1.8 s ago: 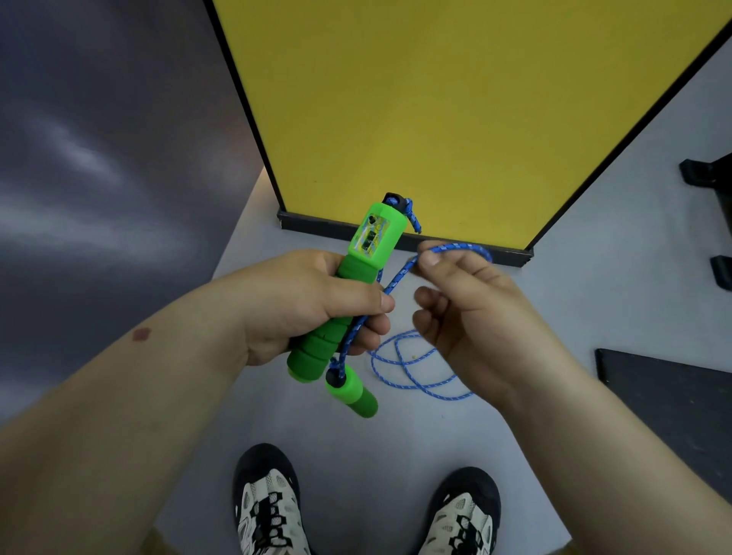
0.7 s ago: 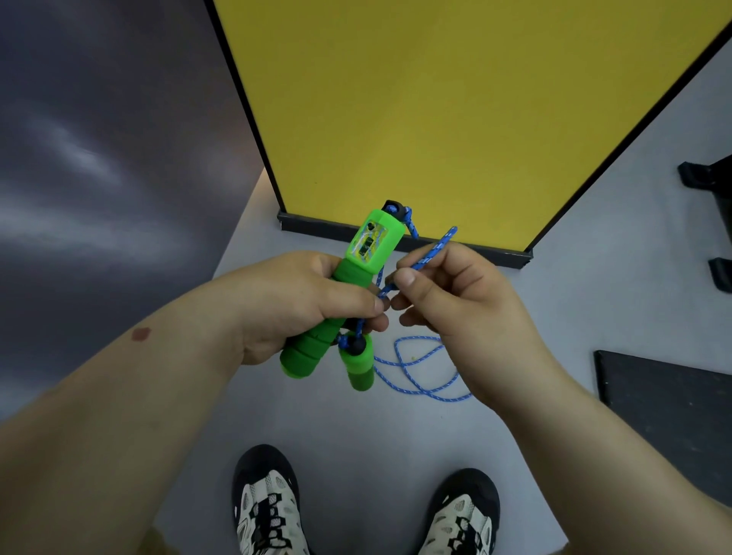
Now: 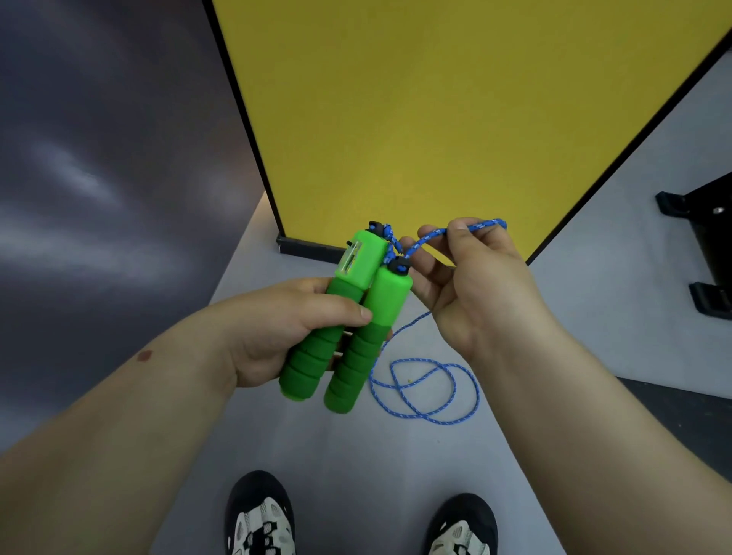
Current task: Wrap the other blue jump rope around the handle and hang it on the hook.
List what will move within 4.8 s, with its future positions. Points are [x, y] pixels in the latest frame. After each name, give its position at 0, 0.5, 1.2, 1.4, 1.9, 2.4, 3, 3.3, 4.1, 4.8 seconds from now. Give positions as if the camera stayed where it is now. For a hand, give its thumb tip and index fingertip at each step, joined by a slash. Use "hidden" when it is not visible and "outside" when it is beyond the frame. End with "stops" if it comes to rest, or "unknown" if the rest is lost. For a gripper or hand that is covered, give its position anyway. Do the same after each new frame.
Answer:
blue jump rope with green handles: [349, 320] [344, 310] [365, 287] [362, 288] [364, 293] [354, 290] [347, 288] [346, 284] [357, 286] [352, 278]
left hand: [366, 320]/[380, 315] [357, 331]/[368, 307] [336, 311]/[357, 255] [328, 306]/[347, 264] [327, 309]/[353, 267] [312, 304]/[335, 268] [308, 300]/[333, 263] [302, 293]/[327, 258] [317, 295]/[337, 259] [316, 293]/[330, 266]
right hand: [455, 223]/[449, 222] [446, 208]/[438, 219] [391, 254]/[385, 267] [398, 260]/[384, 260] [404, 247]/[397, 260] [418, 269]/[379, 262] [368, 333]/[394, 353] [381, 314]/[426, 331] [389, 232]/[390, 256] [371, 312]/[383, 336]

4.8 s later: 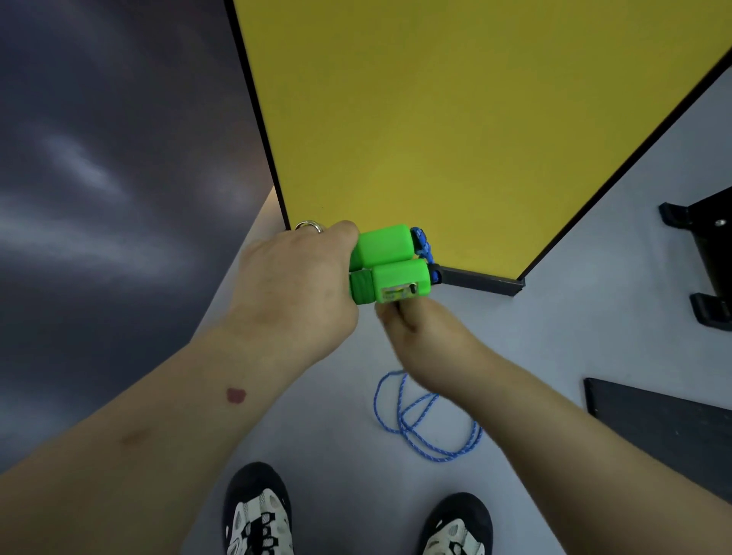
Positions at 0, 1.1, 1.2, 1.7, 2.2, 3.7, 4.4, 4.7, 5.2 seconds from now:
blue jump rope with green handles: [361, 270] [367, 298] [370, 294] [353, 275] [359, 282] [357, 266] [371, 284] [374, 289] [354, 268]
left hand: [327, 283]/[341, 258] [333, 301]/[357, 280] [334, 299]/[360, 277] [312, 283]/[331, 258] [320, 284]/[339, 263] [312, 278]/[330, 256] [333, 281]/[358, 257] [328, 286]/[349, 268] [308, 273]/[322, 254]
right hand: [378, 305]/[389, 328] [397, 244]/[396, 248] [393, 241]/[398, 260] [380, 308]/[382, 346] [391, 267]/[397, 278] [380, 301]/[421, 330] [358, 221]/[378, 220] [370, 253]/[383, 271] [356, 313]/[365, 362]

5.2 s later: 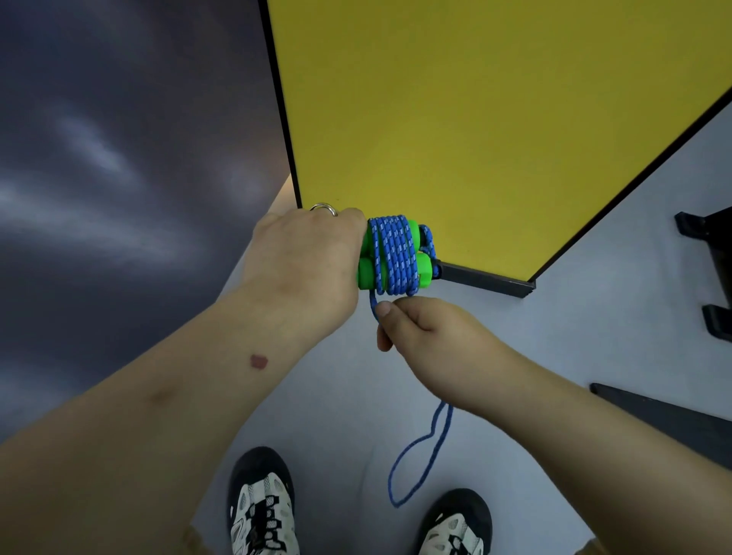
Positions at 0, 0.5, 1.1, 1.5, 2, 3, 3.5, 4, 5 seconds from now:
blue jump rope with green handles: [377, 256] [389, 274] [403, 267] [396, 264] [389, 255] [384, 248] [405, 286] [412, 267] [398, 291]
left hand: [330, 260]/[346, 241] [348, 267]/[365, 251] [352, 266]/[372, 233] [377, 274]/[390, 218] [357, 263]/[381, 208] [348, 271]/[356, 240] [371, 297]/[381, 264] [348, 289]/[376, 246] [359, 294]/[394, 255]
right hand: [378, 300]/[383, 349] [395, 216]/[422, 245] [433, 266]/[433, 276] [380, 321]/[395, 339] [394, 299]/[393, 319] [387, 306]/[417, 330] [401, 249]/[415, 242] [436, 245]/[425, 256] [388, 276]/[400, 278]

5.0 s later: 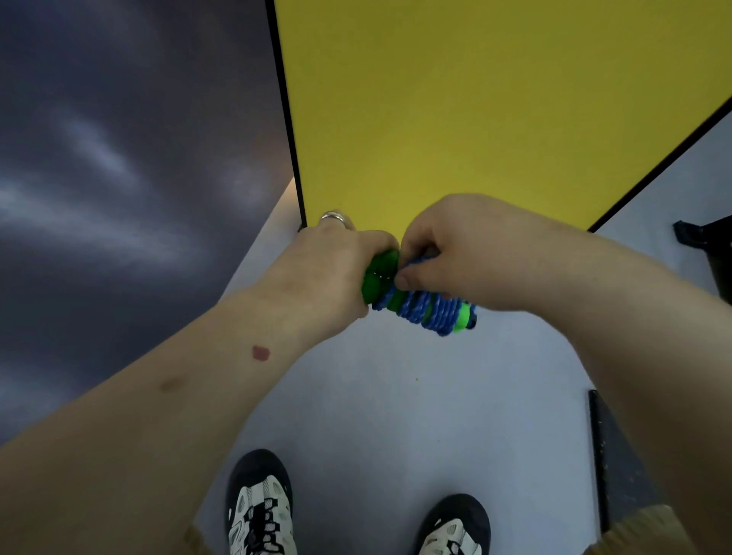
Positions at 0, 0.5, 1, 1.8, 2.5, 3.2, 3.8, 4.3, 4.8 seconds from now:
blue jump rope with green handles: [400, 295] [421, 285] [410, 206] [387, 165] [398, 289] [399, 295] [386, 284] [392, 277] [404, 283]
left hand: [361, 298]/[396, 259] [368, 297]/[403, 247] [379, 274]/[401, 230] [352, 242]/[376, 236] [339, 276]/[359, 266] [339, 290]/[354, 270] [365, 293]/[361, 275] [380, 289]/[365, 226] [387, 296]/[410, 198]
right hand: [391, 280]/[402, 283] [416, 230]/[407, 238] [432, 214]/[404, 196] [423, 287]/[407, 292] [384, 228]/[369, 223] [371, 241]/[371, 233] [384, 249]/[374, 230] [400, 234]/[389, 228] [400, 238]/[375, 243]

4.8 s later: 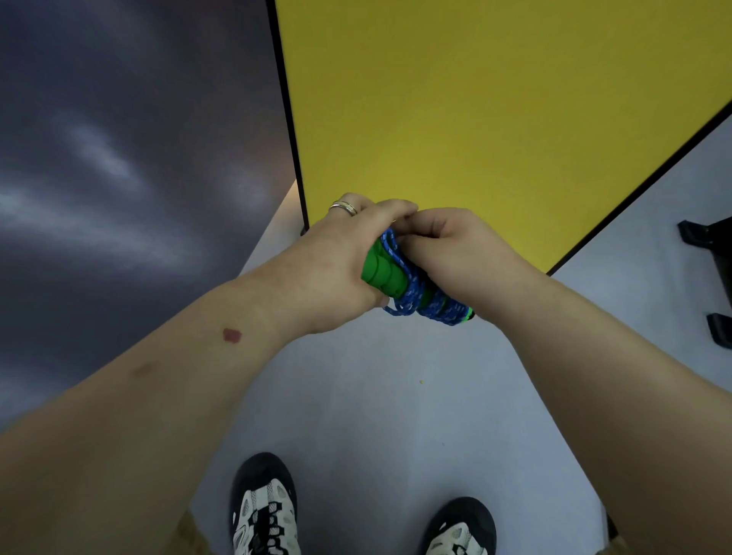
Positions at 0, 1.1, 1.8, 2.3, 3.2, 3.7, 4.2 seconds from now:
blue jump rope with green handles: [407, 286] [391, 212] [388, 249] [394, 252] [399, 225] [387, 254] [376, 266]
left hand: [391, 299]/[413, 201] [372, 224]/[365, 197] [377, 260]/[380, 231] [374, 261]/[379, 224] [381, 251]/[383, 244] [401, 212]/[404, 193] [390, 232]/[387, 198]
right hand: [403, 241]/[378, 246] [383, 245]/[396, 276] [395, 208]/[389, 229] [399, 226]/[388, 230] [429, 193]/[435, 177] [399, 227]/[399, 184] [395, 212]/[391, 219]

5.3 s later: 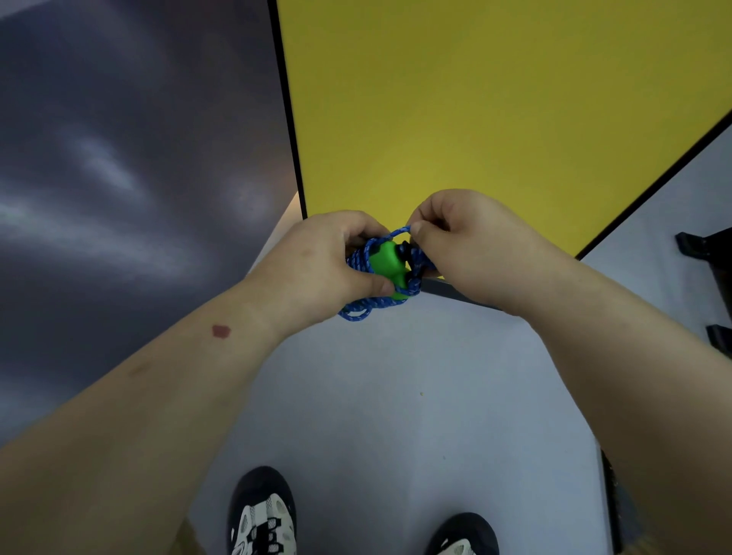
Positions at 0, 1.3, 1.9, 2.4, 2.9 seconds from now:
blue jump rope with green handles: [380, 272] [392, 286] [420, 231] outside hidden
left hand: [393, 292]/[392, 244] [403, 251]/[408, 245] [394, 152]/[410, 165] outside unknown
right hand: [420, 219]/[408, 237] [419, 226]/[412, 218] [444, 152]/[438, 164] outside unknown

